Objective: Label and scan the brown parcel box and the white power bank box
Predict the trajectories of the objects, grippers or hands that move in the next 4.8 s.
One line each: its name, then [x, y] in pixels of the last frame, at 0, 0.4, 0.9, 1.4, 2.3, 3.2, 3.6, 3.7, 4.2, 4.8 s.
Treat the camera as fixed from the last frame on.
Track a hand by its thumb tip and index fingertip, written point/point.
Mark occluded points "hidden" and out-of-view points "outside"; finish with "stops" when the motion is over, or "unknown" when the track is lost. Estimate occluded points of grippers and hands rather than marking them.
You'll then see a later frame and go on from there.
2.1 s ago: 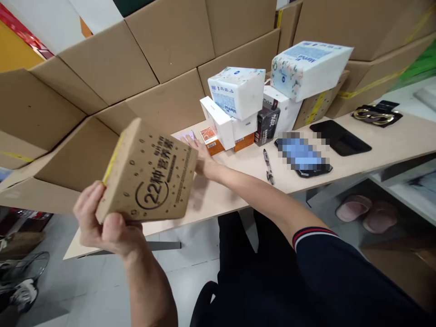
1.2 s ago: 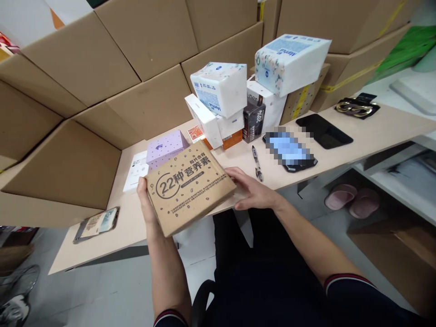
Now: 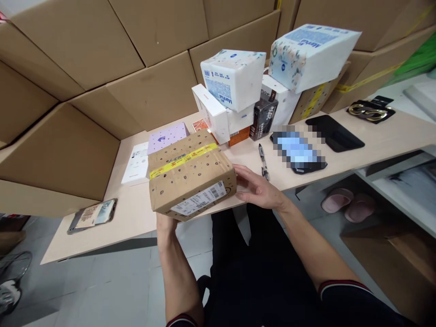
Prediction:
brown parcel box with shipping label and yellow tape: [191, 174] [195, 178] [194, 168] [202, 169] [191, 164] stops
black and clear pen: [263, 162] [263, 162] [263, 162] [263, 162] [293, 156] [245, 134] [243, 136] [243, 136] [303, 131] [248, 157]
left hand: [176, 193]/[173, 186] [174, 188]/[175, 190] [177, 189]/[173, 181] [177, 190]/[179, 187] [215, 178]/[205, 170] [215, 181]/[209, 172] stops
right hand: [237, 195]/[227, 167] [240, 197]/[231, 162] [231, 188]/[229, 153] [246, 169]/[244, 152] [279, 150]/[281, 150] [214, 148]/[219, 162] [212, 150]/[216, 162] [213, 149]/[216, 161] [264, 133]/[254, 145] [245, 168]/[253, 165]

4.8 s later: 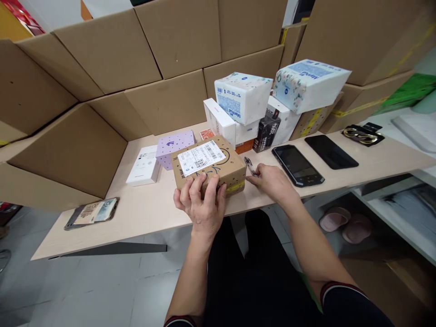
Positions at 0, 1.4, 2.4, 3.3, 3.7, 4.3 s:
rugged black handheld scanner: [297, 165] [242, 185] [237, 182] [238, 180] [262, 177] [308, 172]
right hand: [248, 177]/[255, 175] [240, 202]/[262, 174] [236, 200]/[253, 173] [236, 200]/[253, 172] [255, 198]/[279, 170] [297, 183]/[317, 165]

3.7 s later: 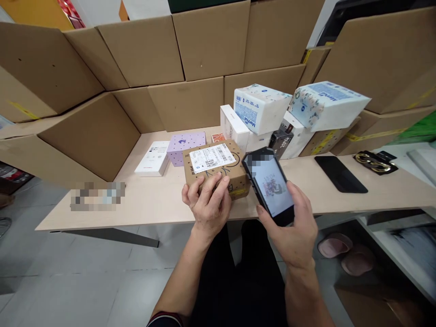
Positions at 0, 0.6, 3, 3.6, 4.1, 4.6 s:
flat white power bank box: [153, 158] [153, 158] [244, 200] [234, 193] [232, 193] [235, 185]
black and clear pen: hidden [262, 175] [262, 175] [262, 175] [274, 175] [277, 177]
rugged black handheld scanner: [270, 185] [315, 190] [320, 187] stops
left hand: [222, 188]/[228, 178] [221, 188]/[229, 178] [221, 240]/[216, 205] [219, 216]/[206, 189] [215, 210]/[198, 189] [219, 201]/[202, 180]
right hand: [259, 205]/[288, 182] [303, 199]/[326, 185] [277, 179]/[259, 171] [271, 188]/[263, 186] [277, 186]/[273, 175] [268, 182]/[265, 182]

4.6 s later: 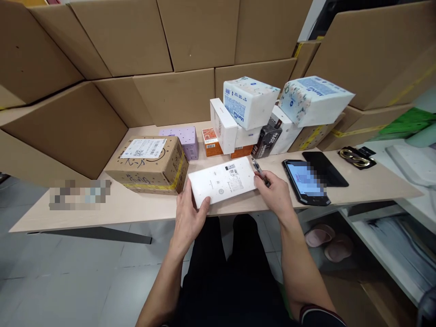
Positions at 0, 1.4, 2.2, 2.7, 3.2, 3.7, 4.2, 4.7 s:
black and clear pen: [260, 173] [270, 174] [295, 182] [250, 173] [248, 178] [243, 178] [241, 178] [277, 180]
left hand: [207, 198]/[190, 177] [205, 191]/[203, 190] [209, 194]/[209, 194] [213, 197]/[217, 189] stops
right hand: [256, 177]/[253, 177] [259, 175]/[258, 178] [291, 170]/[276, 178] [237, 166]/[231, 169] [231, 172]/[229, 174] [228, 175]/[228, 182] [227, 176]/[227, 183] [267, 169]/[266, 161]

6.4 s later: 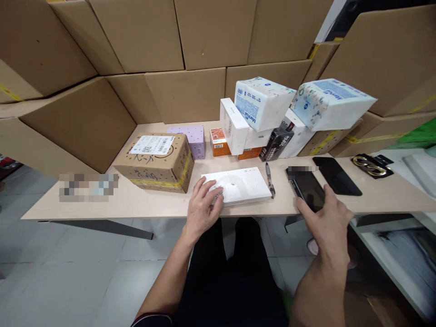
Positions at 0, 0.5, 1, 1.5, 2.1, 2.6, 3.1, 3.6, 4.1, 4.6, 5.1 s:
rugged black handheld scanner: [309, 188] [248, 200] [241, 192] [244, 191] [241, 191] [241, 191] [242, 191] [243, 192] stops
left hand: [219, 196]/[223, 190] [219, 200]/[227, 191] [219, 197]/[223, 174] [220, 197]/[225, 177] [218, 195]/[220, 172] [219, 195]/[221, 174] [220, 197]/[227, 183] [219, 198]/[228, 188] stops
right hand: [299, 197]/[326, 186] [240, 215]/[258, 198] [234, 212]/[251, 194] stops

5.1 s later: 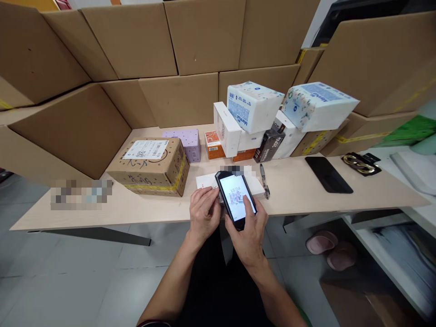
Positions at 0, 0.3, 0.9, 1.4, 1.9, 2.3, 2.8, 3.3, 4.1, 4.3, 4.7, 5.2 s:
brown parcel box with shipping label and yellow tape: [150, 165] [150, 165] [150, 165] [150, 165] [150, 165] [150, 165] [150, 165] [150, 165] [167, 163] [167, 161] [166, 162] [209, 170]
flat white power bank box: [209, 182] [209, 182] [209, 182] [209, 182] [234, 185] [237, 187] [232, 218] [14, 229] [103, 177] [115, 170] [132, 160] [132, 160]
rugged black handheld scanner: [236, 196] [239, 197] [298, 200] [289, 183] [289, 180] [290, 180] [290, 180] [291, 185] stops
left hand: [215, 199]/[222, 190] [215, 199]/[222, 191] [215, 200]/[223, 193] [216, 199]/[221, 191] [221, 199]/[217, 181] [222, 209]/[219, 184] [199, 236]/[200, 208] outside/[30, 228] unknown
right hand: [229, 213]/[245, 196] [233, 214]/[250, 197] [288, 213]/[315, 197] [282, 193]/[300, 181] [283, 191]/[301, 180] [287, 192]/[303, 180] [289, 192]/[306, 181] [198, 187]/[200, 165] [194, 185]/[191, 161] [194, 185]/[192, 162] [194, 183]/[192, 160] [226, 197]/[231, 175]

